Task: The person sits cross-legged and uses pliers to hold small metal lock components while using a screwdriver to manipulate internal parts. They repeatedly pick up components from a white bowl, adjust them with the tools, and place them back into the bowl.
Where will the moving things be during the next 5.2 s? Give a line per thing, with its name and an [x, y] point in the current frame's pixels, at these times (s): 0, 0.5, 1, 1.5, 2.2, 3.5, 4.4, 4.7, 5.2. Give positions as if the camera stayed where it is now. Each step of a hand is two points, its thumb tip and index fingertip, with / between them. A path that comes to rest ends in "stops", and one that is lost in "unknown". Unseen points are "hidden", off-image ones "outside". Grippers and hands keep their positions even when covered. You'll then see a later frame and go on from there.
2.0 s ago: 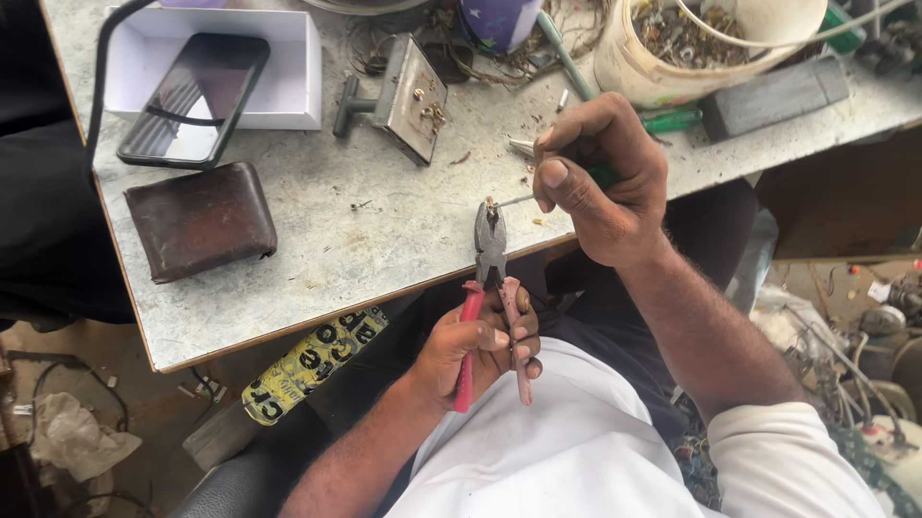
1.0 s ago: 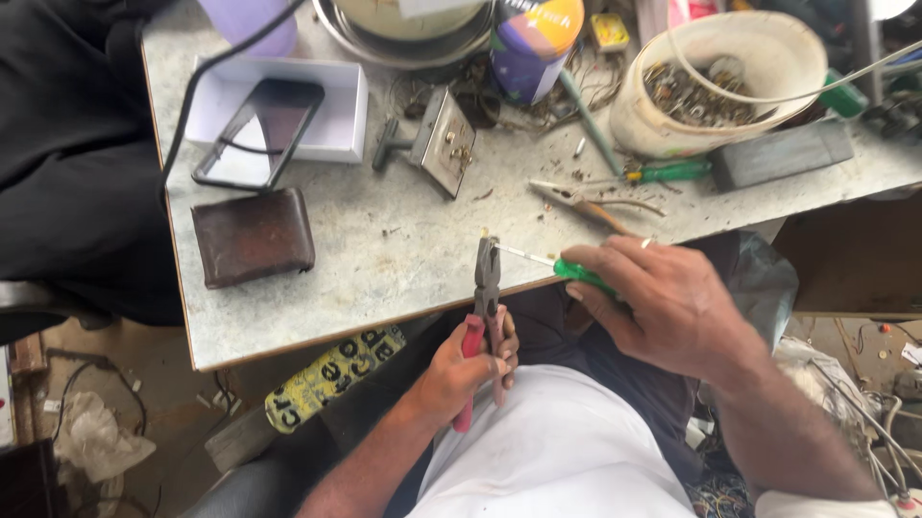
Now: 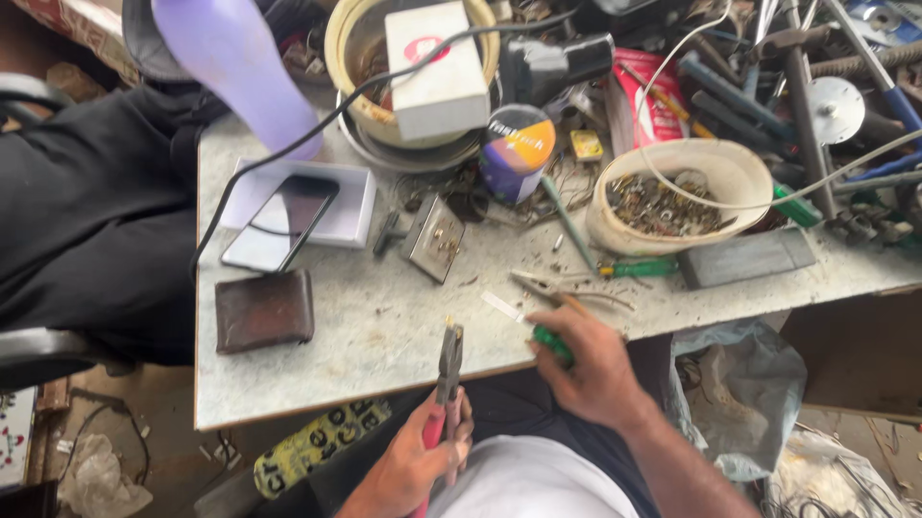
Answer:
red-handled combination pliers: [445, 403] [434, 438] [437, 443] [441, 440] [405, 454] [463, 459] stops
green-handled screwdriver: [539, 332] [514, 380] [505, 396] [504, 395] [478, 483] hidden [473, 378] hidden hidden
small brass lock component: [452, 324] [436, 359] [435, 366] [438, 367] [407, 488] [460, 378] [469, 381] [472, 382] [479, 380]
left hand: [460, 450]/[470, 411] [469, 482]/[463, 453] [458, 473]/[468, 454] [461, 473]/[468, 451] [440, 419]/[412, 415] outside/[491, 479] outside/[485, 490] stops
right hand: [534, 344]/[533, 319] [517, 394]/[509, 365] [521, 416]/[508, 392] [518, 418]/[506, 392] [510, 508]/[479, 473] [524, 406]/[517, 386] [488, 417]/[446, 399] [498, 391]/[486, 408] [565, 387]/[549, 404]

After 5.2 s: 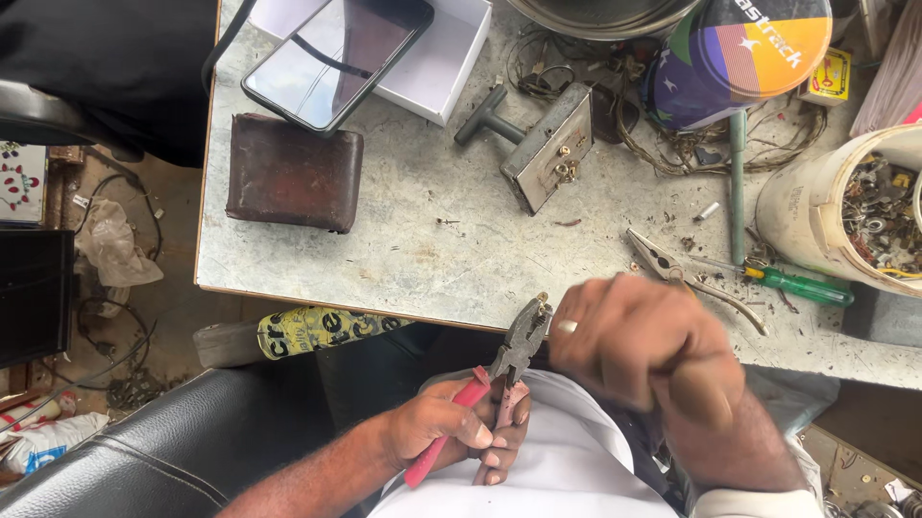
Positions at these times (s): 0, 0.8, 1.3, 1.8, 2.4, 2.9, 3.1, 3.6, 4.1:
green-handled screwdriver: hidden [554, 321] [566, 338] [566, 320] [552, 306] [563, 317] [584, 323] [573, 316] [542, 310]
right hand: [717, 402]/[655, 391] [583, 392]/[571, 404] [653, 468]/[592, 389] [685, 405]/[608, 372] [684, 366]/[651, 378] [663, 403]/[620, 403] [755, 415]/[655, 412] [707, 388]/[628, 382] [579, 376]/[561, 370]

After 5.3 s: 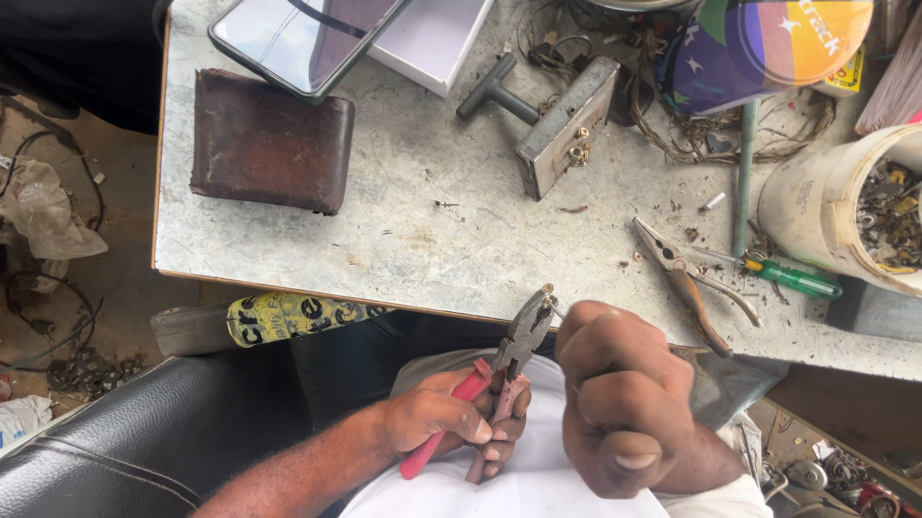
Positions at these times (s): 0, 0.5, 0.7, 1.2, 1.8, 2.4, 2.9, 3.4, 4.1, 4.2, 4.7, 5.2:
red-handled combination pliers: [500, 374] [499, 376] [499, 375] [494, 375] [490, 373] [511, 389] [519, 381] [499, 385] [491, 357] [494, 363] [510, 377] [503, 382]
green-handled screwdriver: [562, 317] [569, 321] [573, 323] [581, 327] [575, 340] [618, 326] [621, 314] [588, 344] [593, 321] [614, 335] [643, 391] [627, 440]
small brass lock component: [549, 292] [550, 294] [548, 293] [542, 293] [536, 290] [568, 318] [574, 311] [556, 295] [524, 268] [526, 272] [555, 321] [526, 391]
left hand: [480, 434]/[513, 412] [474, 435]/[512, 413] [473, 435]/[511, 416] [468, 435]/[504, 414] [467, 434]/[496, 413] [487, 437]/[523, 422] [494, 430]/[518, 418] [491, 446]/[516, 419] [486, 427]/[505, 393] [492, 426]/[507, 390] [501, 400]/[510, 364] [508, 379]/[514, 356]
right hand: [653, 448]/[591, 404] [716, 385]/[679, 373] [730, 410]/[670, 383] [587, 385]/[607, 336] [572, 377]/[608, 356] [631, 345]/[635, 313] [651, 308]/[645, 305] [639, 351]/[629, 335] [607, 365]/[632, 338] [635, 379]/[660, 357] [635, 408]/[619, 361] [626, 460]/[595, 423]

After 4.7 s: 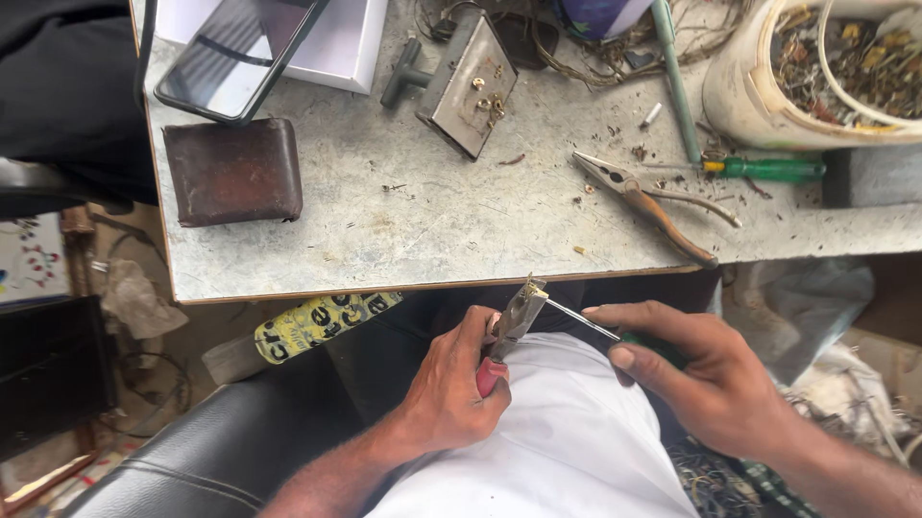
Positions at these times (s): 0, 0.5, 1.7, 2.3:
green-handled screwdriver: [622, 340] [619, 392] [598, 365] [603, 377]
small brass lock component: [536, 288] [524, 361] [518, 338] [518, 350]
left hand: [495, 370]/[497, 334] [508, 353]/[503, 328] [499, 343]/[496, 315] [502, 344]/[495, 317]
right hand: [616, 357]/[596, 314] [618, 410]/[588, 381] [604, 379]/[573, 355] [610, 392]/[574, 361]

